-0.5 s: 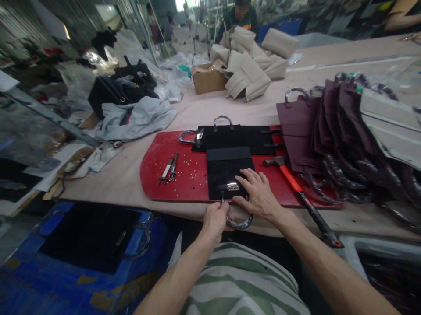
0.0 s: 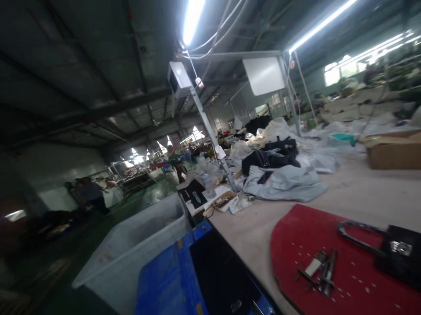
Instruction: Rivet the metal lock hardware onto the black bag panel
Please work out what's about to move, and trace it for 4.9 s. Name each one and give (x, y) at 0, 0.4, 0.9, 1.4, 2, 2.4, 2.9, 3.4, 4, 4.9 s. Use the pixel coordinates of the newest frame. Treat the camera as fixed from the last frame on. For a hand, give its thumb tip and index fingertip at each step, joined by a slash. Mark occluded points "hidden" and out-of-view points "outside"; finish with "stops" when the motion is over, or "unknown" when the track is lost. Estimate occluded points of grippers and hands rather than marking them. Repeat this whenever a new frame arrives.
flat metal two-prong punch: (313, 268) (313, 268) (313, 268) (318, 271) (305, 263) (366, 312) outside outside outside outside

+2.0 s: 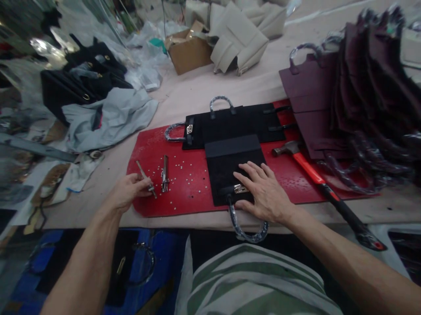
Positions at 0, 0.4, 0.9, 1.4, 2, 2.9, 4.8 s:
black bag panel with handles and beige striped backing: (233, 153) (233, 152) (233, 152) (234, 153) (235, 152) (235, 165) (238, 167)
flat metal two-prong punch: (145, 179) (173, 181) (175, 185) (203, 182) (199, 185) (195, 207) (197, 210)
left hand: (158, 180)/(151, 182) (184, 185)/(182, 180) (189, 188)/(188, 181) (214, 187)/(215, 183) (212, 189)/(212, 187) (209, 210)/(208, 207) (216, 214)/(215, 208)
right hand: (235, 202)/(235, 174) (235, 201)/(235, 174) (235, 202)/(235, 174) (235, 202)/(234, 174) (235, 201)/(235, 174) (256, 213)/(253, 190) (235, 228)/(229, 232)

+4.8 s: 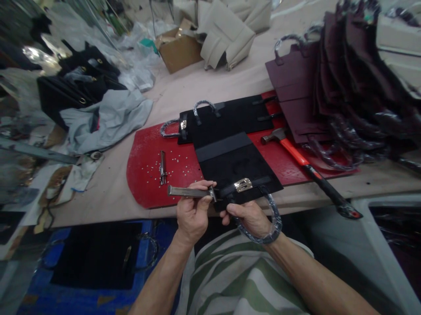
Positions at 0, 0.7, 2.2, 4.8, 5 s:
black bag panel with handles and beige striped backing: (228, 153) (227, 152) hidden (228, 144) (227, 145)
flat metal two-prong punch: (191, 192) (194, 201) (201, 185) (205, 188) (202, 190)
left hand: (209, 195)/(208, 190) (209, 201)/(209, 197) (209, 187)/(211, 184) (213, 188)/(215, 185) (212, 188)/(214, 186)

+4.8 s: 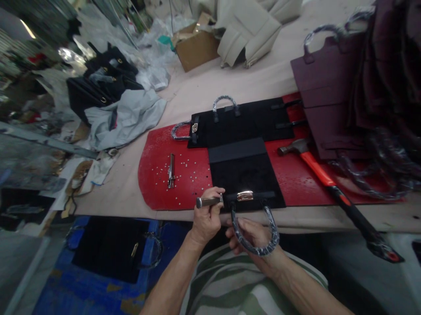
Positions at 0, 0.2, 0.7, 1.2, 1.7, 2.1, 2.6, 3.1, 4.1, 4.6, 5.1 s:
flat metal two-prong punch: (210, 201) (207, 202) (205, 203) (210, 203) (213, 193) (213, 192) (219, 187) (222, 184) (218, 196) (199, 184) (214, 186)
claw hammer with orange and black handle: (330, 186) (330, 186) (330, 186) (330, 186) (330, 186) (330, 186) (329, 186) (397, 184) (328, 179) (327, 188) (327, 188)
left hand: (219, 202)/(221, 200) (218, 202)/(220, 200) (215, 201)/(217, 200) (218, 201)/(221, 199) (220, 196)/(223, 194) (221, 194)/(223, 192) (221, 195)/(226, 190) (222, 195)/(227, 190) (221, 199)/(225, 195) (215, 187)/(215, 184) (231, 187)/(231, 184)

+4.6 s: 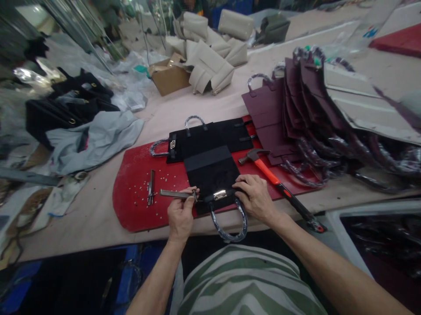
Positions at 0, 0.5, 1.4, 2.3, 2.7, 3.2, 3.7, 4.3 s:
flat metal two-prong punch: (178, 194) (192, 193) (191, 191) (215, 187) (218, 188) (211, 192) (216, 189) (221, 189)
left hand: (192, 194)/(193, 192) (207, 192)/(207, 190) (204, 191)/(205, 191) (227, 189)/(227, 186) (226, 191)/(227, 188) (222, 196)/(223, 191) (225, 194)/(226, 189) (228, 193)/(231, 190)
right hand: (238, 191)/(233, 188) (238, 188)/(237, 188) (239, 193)/(233, 188) (247, 194)/(237, 189) (249, 192)/(244, 186) (238, 202)/(238, 191) (238, 202)/(238, 191) (258, 193)/(253, 184)

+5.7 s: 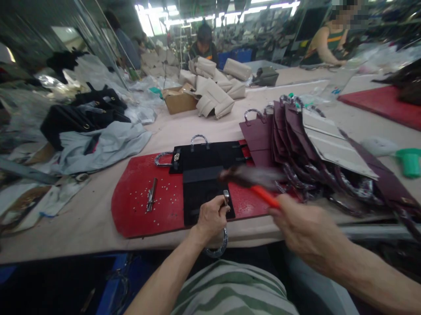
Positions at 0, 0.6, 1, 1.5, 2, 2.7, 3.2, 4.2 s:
flat metal two-prong punch: (226, 198) (226, 199) (203, 189) (167, 191) (166, 197) stops
claw hammer with orange and black handle: (275, 203) (258, 191) (259, 200) stops
left hand: (226, 208)/(230, 205) (226, 208)/(229, 204) (210, 192)/(212, 192) (173, 202)/(171, 201) (189, 219)/(196, 218) (188, 226)/(195, 218) (189, 225)/(195, 215) (149, 194)/(149, 196)
right hand: (278, 212)/(286, 220) (247, 200)/(243, 191) (230, 213)/(223, 197) (227, 210)/(220, 207) (231, 212)/(219, 213) (226, 219)/(217, 210) (220, 222)/(214, 200) (218, 213)/(215, 200)

